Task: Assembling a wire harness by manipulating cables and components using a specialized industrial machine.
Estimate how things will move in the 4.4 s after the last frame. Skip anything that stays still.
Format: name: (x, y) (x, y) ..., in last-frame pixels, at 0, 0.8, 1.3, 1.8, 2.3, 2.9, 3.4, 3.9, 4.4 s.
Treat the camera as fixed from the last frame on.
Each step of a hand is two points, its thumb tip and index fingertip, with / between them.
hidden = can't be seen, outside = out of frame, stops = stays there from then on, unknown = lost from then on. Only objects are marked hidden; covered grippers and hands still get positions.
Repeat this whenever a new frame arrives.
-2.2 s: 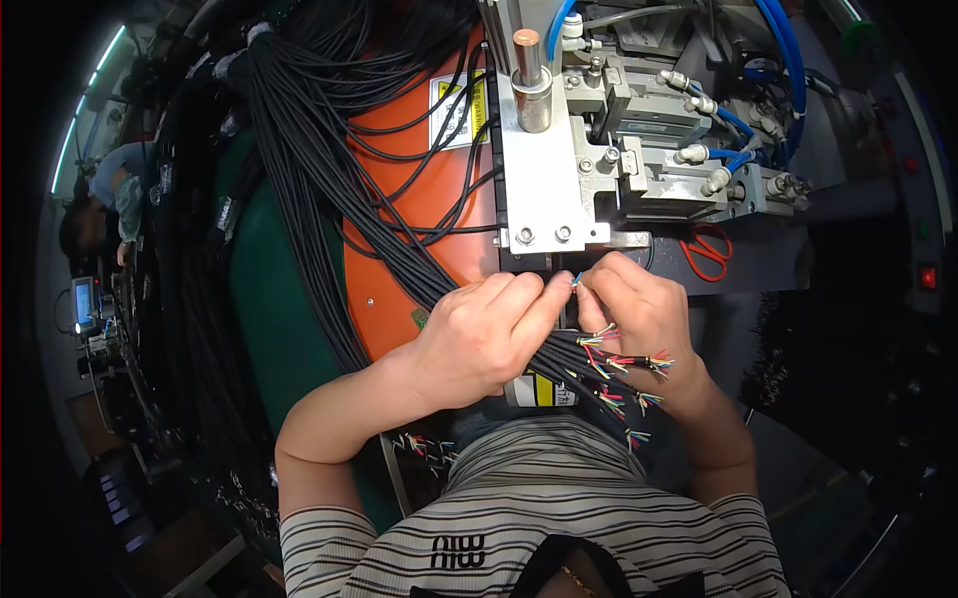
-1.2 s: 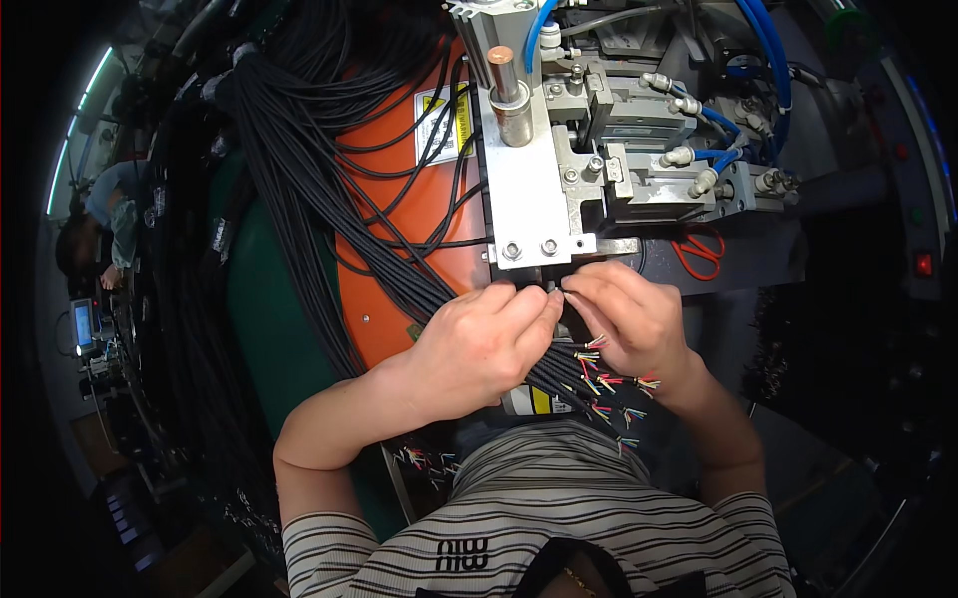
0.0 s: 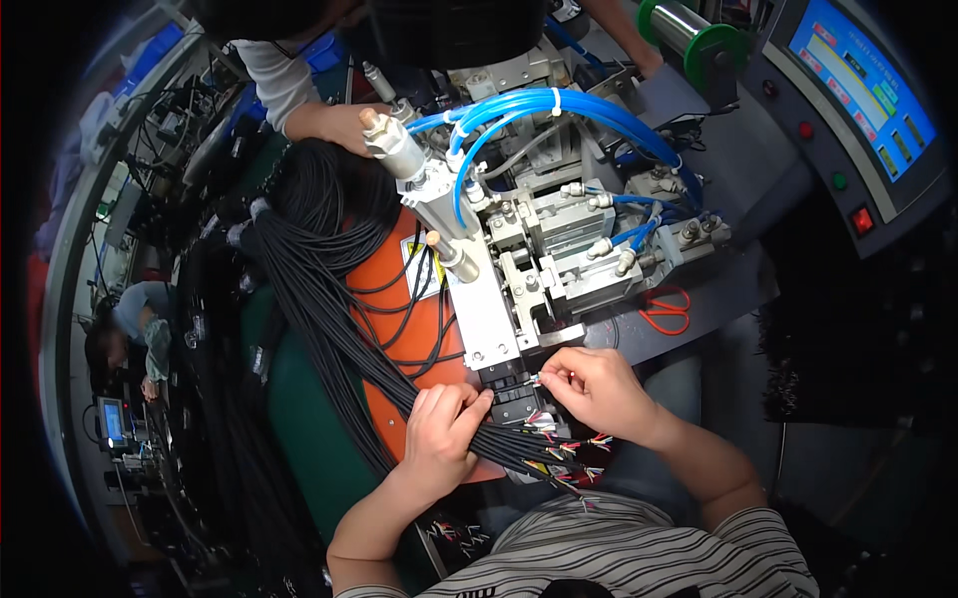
bundle of black cables with colored wire ends: (353, 347) (365, 349) (367, 355) stops
left hand: (479, 423)/(488, 392) (510, 438)/(505, 402) (519, 425)/(511, 388) (529, 424)/(517, 387) (526, 442)/(523, 409) (513, 420)/(523, 379) (521, 428)/(538, 381) (519, 420)/(537, 375) (479, 419)/(489, 389)
right hand: (545, 377)/(551, 373) (547, 396)/(533, 382) (555, 375)/(539, 371) (548, 386)/(531, 380) (546, 391)/(530, 385) (557, 379)/(559, 377) (555, 379)/(550, 369) stops

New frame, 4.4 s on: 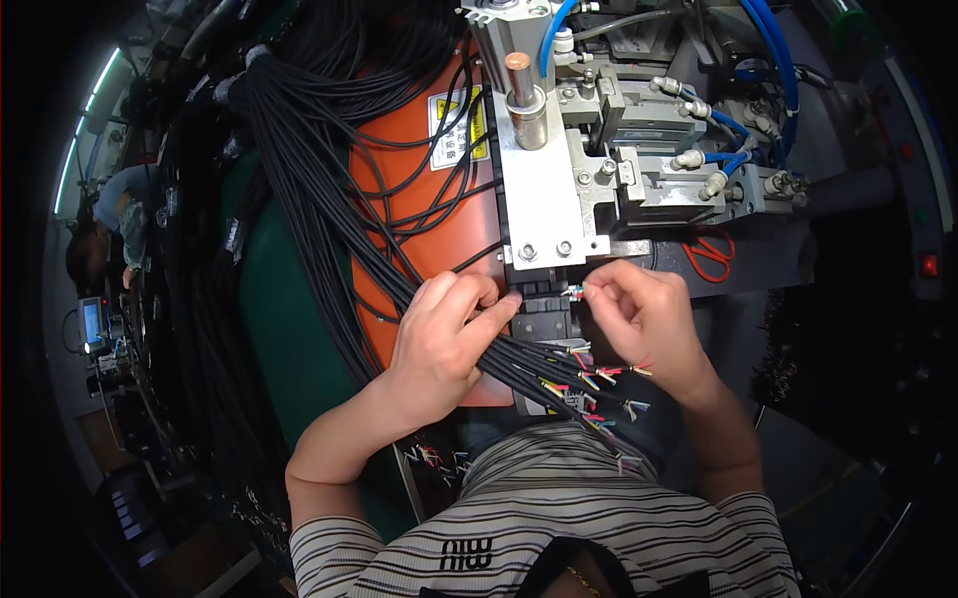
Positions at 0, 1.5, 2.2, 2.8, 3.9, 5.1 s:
left hand: (489, 333)/(510, 298) (541, 333)/(553, 296) (553, 314)/(543, 308) (554, 348)/(551, 303) (539, 341)/(560, 292) (549, 336)/(559, 309)

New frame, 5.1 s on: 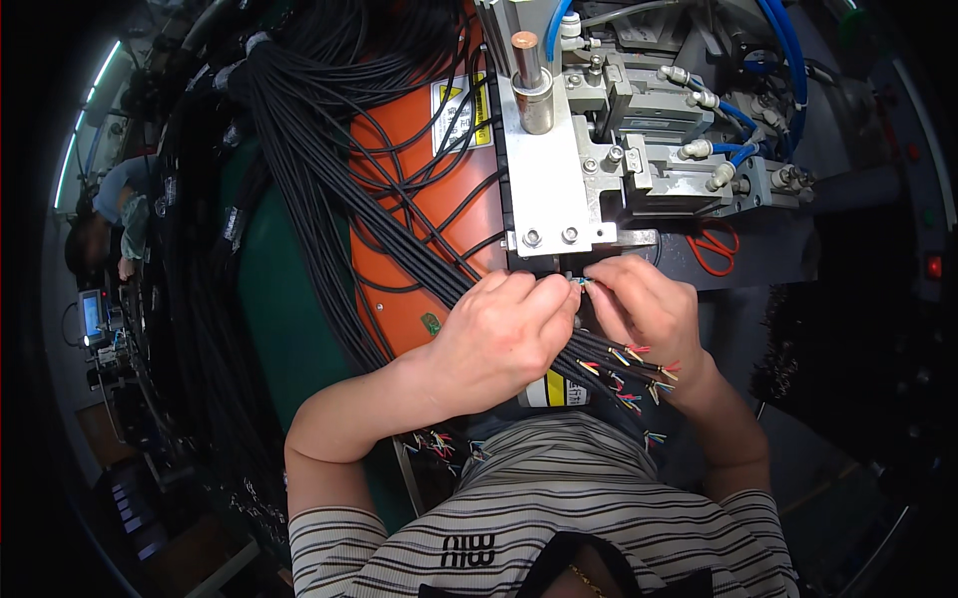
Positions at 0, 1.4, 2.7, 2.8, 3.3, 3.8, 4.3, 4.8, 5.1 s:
left hand: (552, 326)/(562, 298) (499, 313)/(522, 283) (541, 346)/(556, 303) (546, 343)/(558, 300) (558, 338)/(554, 312) (545, 343)/(559, 286) (541, 326)/(563, 281) (541, 334)/(574, 290) (550, 319)/(564, 289)
right hand: (598, 282)/(599, 274) (588, 293)/(590, 284) (586, 311)/(577, 293) (572, 303)/(572, 292) (592, 304)/(566, 296) (592, 299)/(599, 296) (597, 293)/(600, 290) (595, 293)/(595, 285) (597, 288)/(598, 278)

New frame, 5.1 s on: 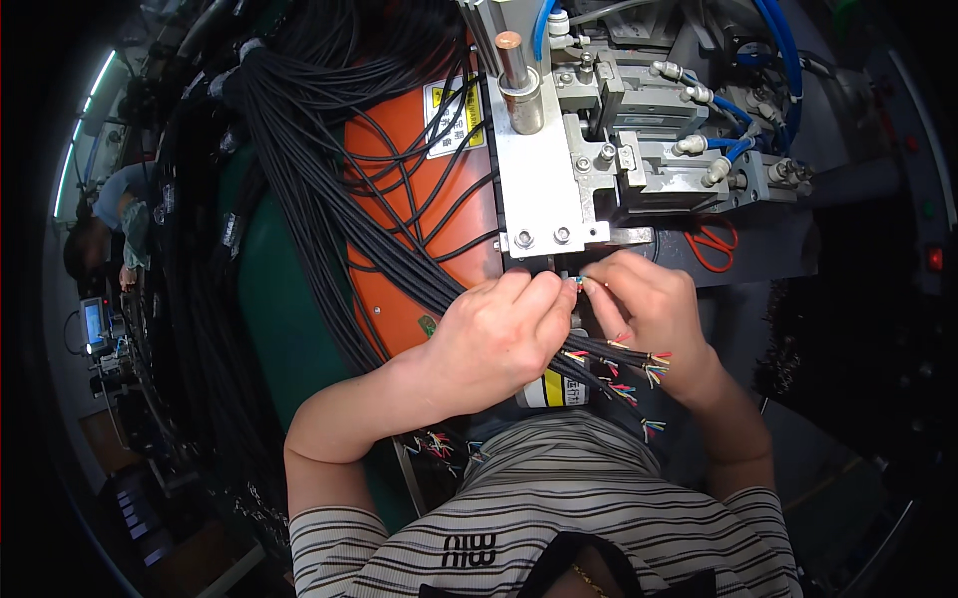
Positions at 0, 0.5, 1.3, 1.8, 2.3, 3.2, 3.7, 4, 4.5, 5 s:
left hand: (547, 320)/(561, 290) (536, 332)/(562, 288) (536, 347)/(540, 304) (533, 338)/(544, 303) (552, 332)/(550, 298) (539, 338)/(569, 290) (544, 330)/(574, 285) stops
right hand: (595, 288)/(595, 278) (593, 284)/(595, 277) (590, 318)/(574, 274) (582, 310)/(571, 288) (588, 293)/(567, 295) (586, 299)/(592, 292) (592, 288)/(591, 283) (591, 290)/(589, 279) (604, 288)/(594, 273) (590, 286)/(590, 276)

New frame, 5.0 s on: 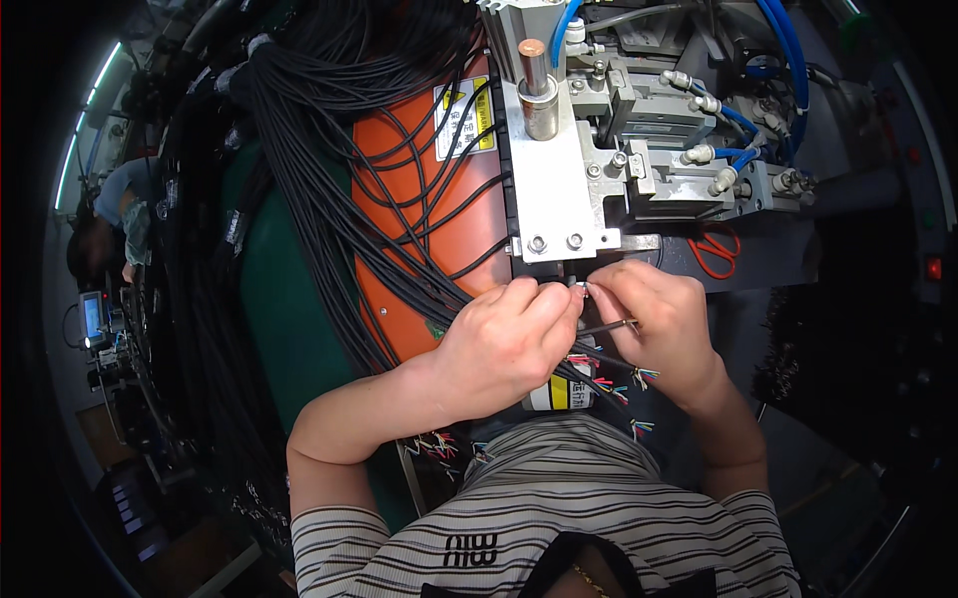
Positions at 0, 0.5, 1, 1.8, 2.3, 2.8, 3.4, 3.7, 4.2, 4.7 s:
bundle of black cables with colored wire ends: (362, 238) (335, 223) (341, 230) (356, 232) (360, 232) (358, 233) (359, 232) (360, 231) (357, 231) (350, 234)
left hand: (546, 332)/(579, 289) (493, 322)/(518, 287) (513, 357)/(534, 305) (538, 339)/(567, 304) (538, 350)/(567, 311) (565, 345)/(569, 315) (550, 345)/(570, 284) (548, 343)/(575, 290) (549, 337)/(584, 291) (503, 323)/(521, 288)
right hand: (598, 290)/(599, 280) (604, 286)/(604, 274) (581, 334)/(571, 288) (585, 307)/(575, 299) (612, 298)/(578, 285) (595, 304)/(588, 291) (600, 293)/(604, 291) (595, 298)/(601, 293) (598, 292)/(600, 282) (604, 285)/(601, 278)

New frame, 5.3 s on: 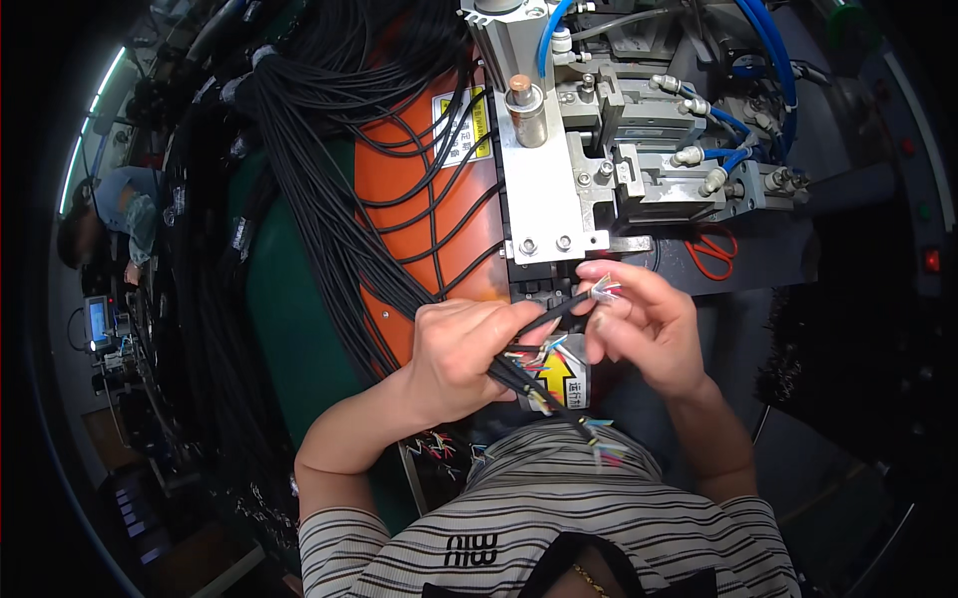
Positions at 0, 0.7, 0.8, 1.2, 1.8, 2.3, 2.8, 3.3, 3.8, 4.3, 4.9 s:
bundle of black cables with colored wire ends: (349, 244) (348, 193) (331, 194) (312, 188) (330, 190) (342, 211) (349, 237) stops
left hand: (548, 352)/(548, 304) (531, 366)/(543, 338) (521, 330)/(533, 303) (525, 323)/(532, 306) (543, 348)/(541, 315) (528, 371)/(548, 311) (554, 359)/(551, 312) (552, 346)/(565, 306) (550, 344)/(559, 307) (547, 355)/(559, 323) (536, 335)/(557, 285)
right hand: (599, 316)/(577, 294) (574, 355)/(567, 328) (606, 324)/(606, 297) unknown

